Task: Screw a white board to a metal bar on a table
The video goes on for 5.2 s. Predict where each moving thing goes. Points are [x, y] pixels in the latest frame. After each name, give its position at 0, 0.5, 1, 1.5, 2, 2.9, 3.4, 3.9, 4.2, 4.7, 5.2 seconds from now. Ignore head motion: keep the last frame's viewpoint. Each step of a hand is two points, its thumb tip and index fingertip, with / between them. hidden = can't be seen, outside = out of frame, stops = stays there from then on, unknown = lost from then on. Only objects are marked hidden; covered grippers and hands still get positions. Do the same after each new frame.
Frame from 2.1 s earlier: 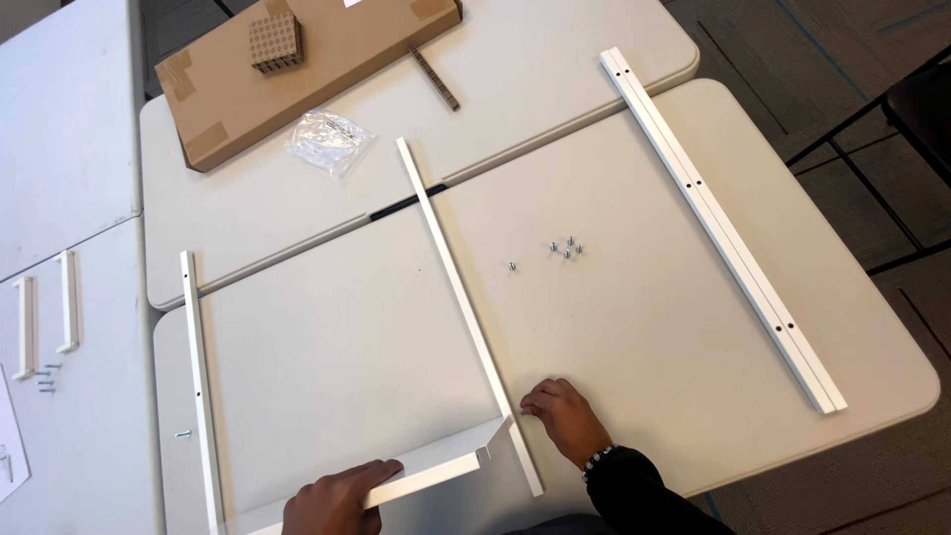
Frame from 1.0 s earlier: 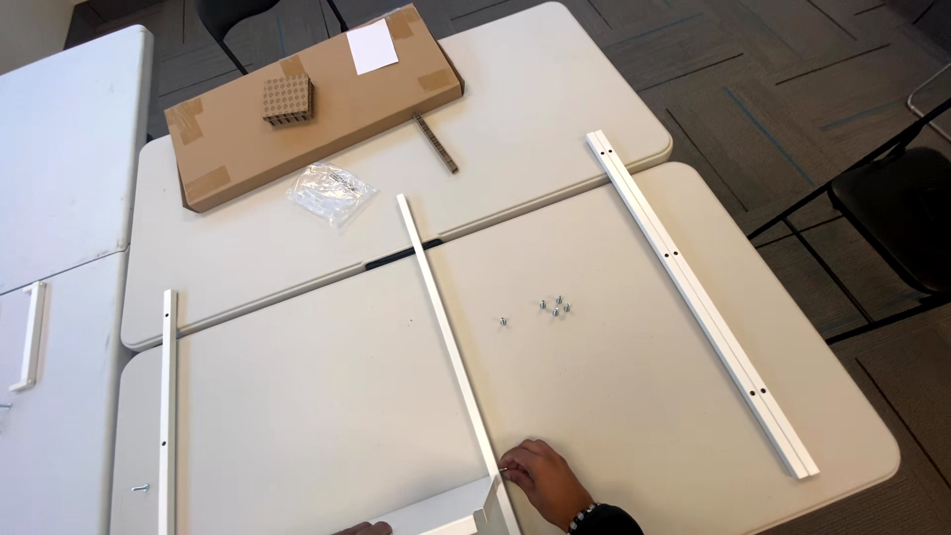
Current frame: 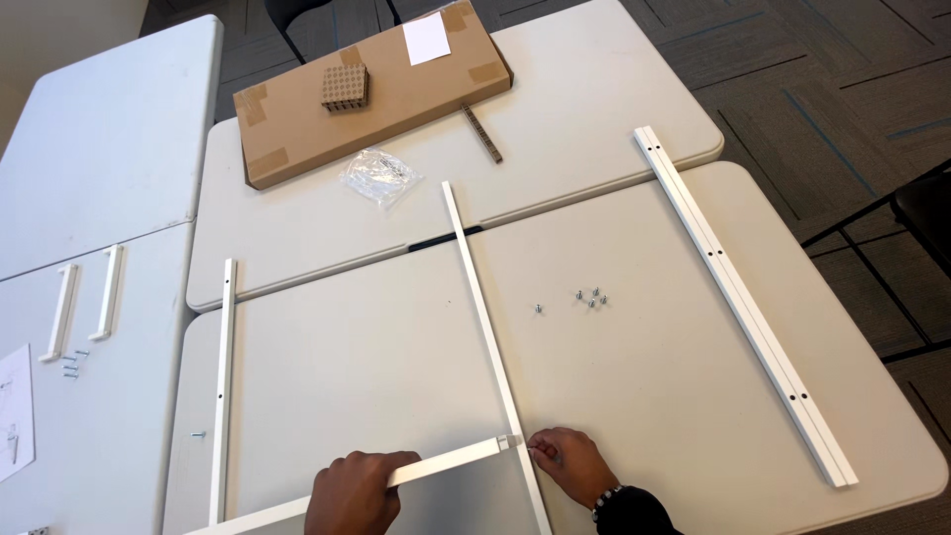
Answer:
white board: [345, 492] [308, 512] [308, 514] [309, 512] [313, 511] [315, 514] [300, 517] [296, 515] [301, 515] [301, 512] [301, 504]
small silver screw: [529, 444] [531, 448] [531, 442] [533, 440] [533, 439] [542, 436] [547, 435] hidden hidden hidden [544, 440]
left hand: [372, 491]/[417, 468] [376, 504]/[422, 475] [379, 504]/[419, 486] [381, 509]/[422, 483] [385, 509]/[424, 482] [386, 510]/[429, 469] [376, 507]/[419, 474] [372, 509]/[417, 478] [374, 510]/[421, 476] [376, 506]/[422, 475] [379, 495]/[422, 469]
right hand: [535, 452]/[531, 455] [536, 452]/[533, 453] [536, 450]/[531, 434] [536, 442]/[533, 440] [537, 439]/[534, 438] [548, 426]/[562, 453] [540, 436]/[537, 448] [539, 434]/[553, 460] [540, 433]/[559, 459] [535, 431]/[550, 467] [542, 440]/[537, 441]

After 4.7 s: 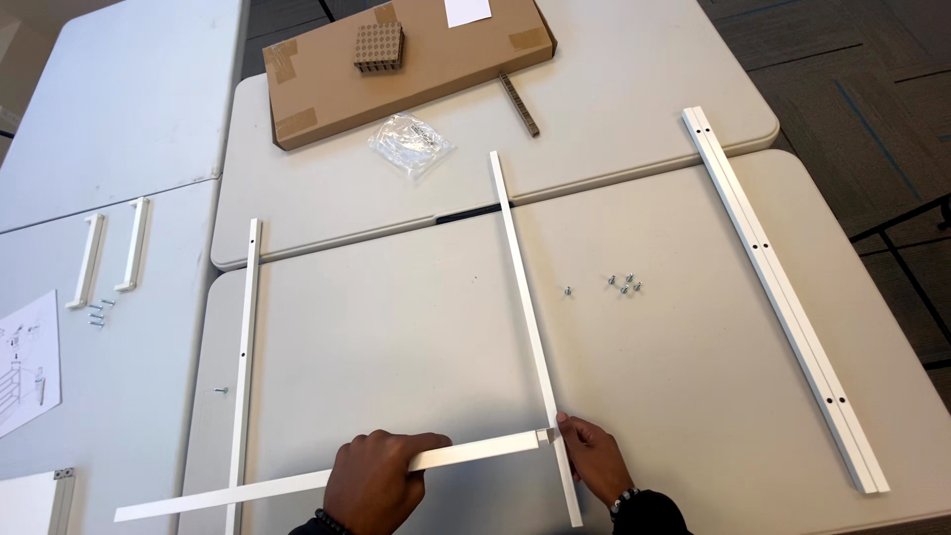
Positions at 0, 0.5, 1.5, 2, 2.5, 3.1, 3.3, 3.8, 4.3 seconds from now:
white metal bar: [533, 334] [536, 330] [542, 335] [543, 343] [545, 344] [550, 347] [551, 354] stops
left hand: [402, 478]/[448, 451] [406, 467]/[449, 445] [405, 467]/[451, 445] [405, 471]/[451, 451] [405, 472]/[451, 450] [406, 480]/[455, 458] [407, 487]/[454, 472] [401, 496]/[452, 478] [408, 485]/[456, 469]
right hand: [561, 415]/[574, 452] [567, 425]/[561, 425] [570, 422]/[577, 441] [569, 430]/[573, 454] [570, 434]/[571, 461] [578, 439]/[583, 469] [581, 444]/[586, 483] [585, 460]/[589, 483] [580, 465]/[585, 482]

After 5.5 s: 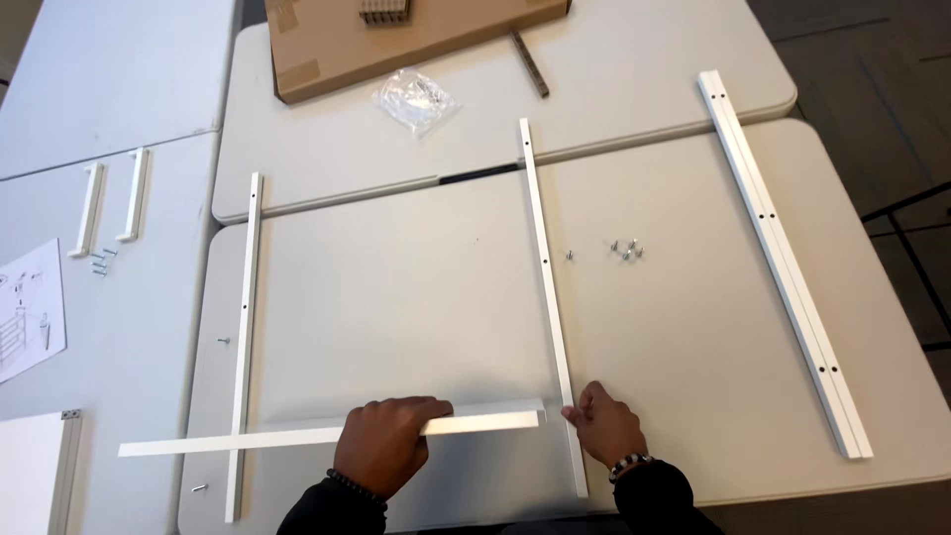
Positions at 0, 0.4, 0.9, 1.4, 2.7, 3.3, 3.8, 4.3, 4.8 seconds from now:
white board: [331, 432] [330, 429] [326, 424] [332, 426] [346, 432] [339, 446] [310, 447] [310, 454] [308, 459]
white metal bar: [553, 305] [549, 298] [552, 286] [546, 297] [537, 322] [535, 338] stops
small silver screw: hidden [572, 406] [563, 404] hidden [568, 422] [563, 433] hidden hidden hidden
left hand: [403, 439]/[447, 420] [403, 433]/[447, 414] [411, 422]/[446, 411] [407, 422]/[449, 398] [400, 434]/[446, 410] [380, 455]/[434, 431] [382, 457]/[434, 432] [380, 478]/[428, 448] [377, 481]/[427, 452]
right hand: [568, 411]/[586, 419] [564, 439]/[574, 400] [572, 432]/[578, 403] [570, 432]/[576, 406] [566, 423]/[561, 410] [562, 425]/[559, 441] [561, 424]/[555, 441] [557, 422]/[563, 448] [552, 425]/[558, 453]

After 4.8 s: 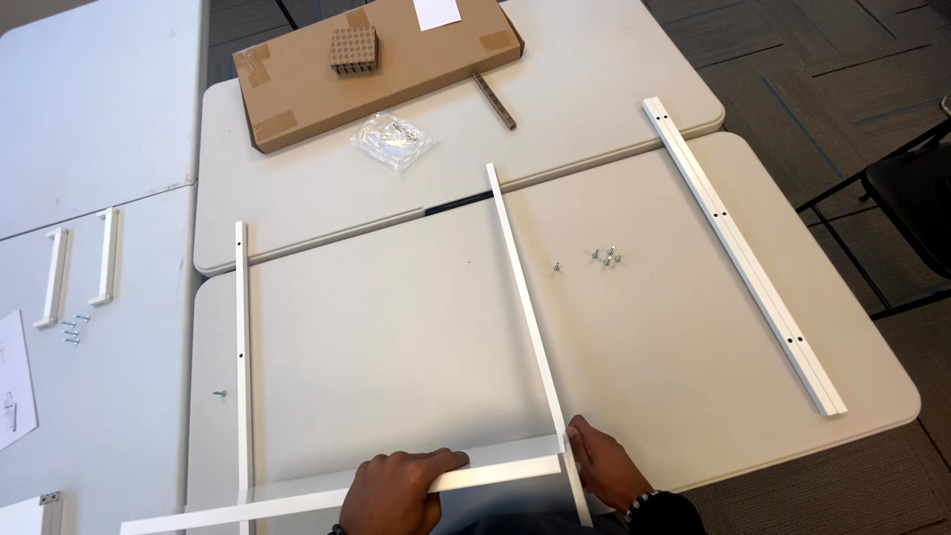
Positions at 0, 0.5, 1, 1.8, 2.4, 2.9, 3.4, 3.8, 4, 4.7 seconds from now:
white board: [342, 492] [341, 491] [342, 489] [341, 488] [342, 486] [347, 482] [347, 481] [348, 471] [353, 464] [356, 457]
left hand: [413, 504]/[457, 469] [414, 499]/[458, 464] [414, 496]/[461, 463] [416, 491]/[464, 457] [419, 488]/[465, 458] [423, 483]/[469, 455] [424, 483]/[470, 454] [425, 472]/[470, 447] stops

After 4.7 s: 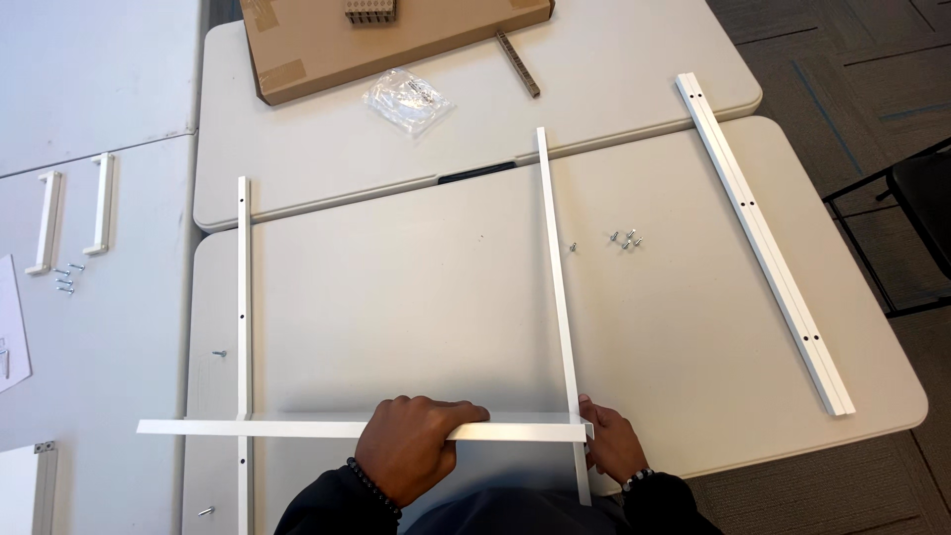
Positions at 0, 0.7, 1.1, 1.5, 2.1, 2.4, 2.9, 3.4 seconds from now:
right hand: [582, 396]/[582, 437] [589, 427]/[581, 425] [583, 414]/[569, 431] [593, 439]/[578, 429] [582, 407]/[590, 431] [588, 429]/[580, 431] [580, 396]/[598, 439] [589, 410]/[585, 443]

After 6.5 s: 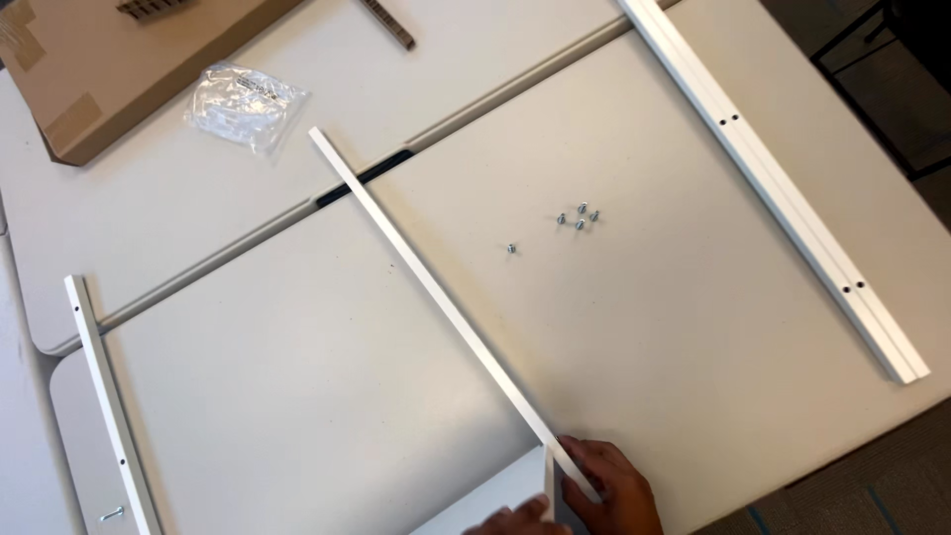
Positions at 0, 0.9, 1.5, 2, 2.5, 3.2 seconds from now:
white metal bar: [453, 314] [468, 390] [474, 408] [483, 414] [482, 380] [468, 367]
right hand: [569, 480]/[563, 439] [570, 465]/[556, 447] [569, 455]/[581, 473] [578, 471]/[572, 475] [566, 508]/[552, 458] [554, 505]/[547, 454]

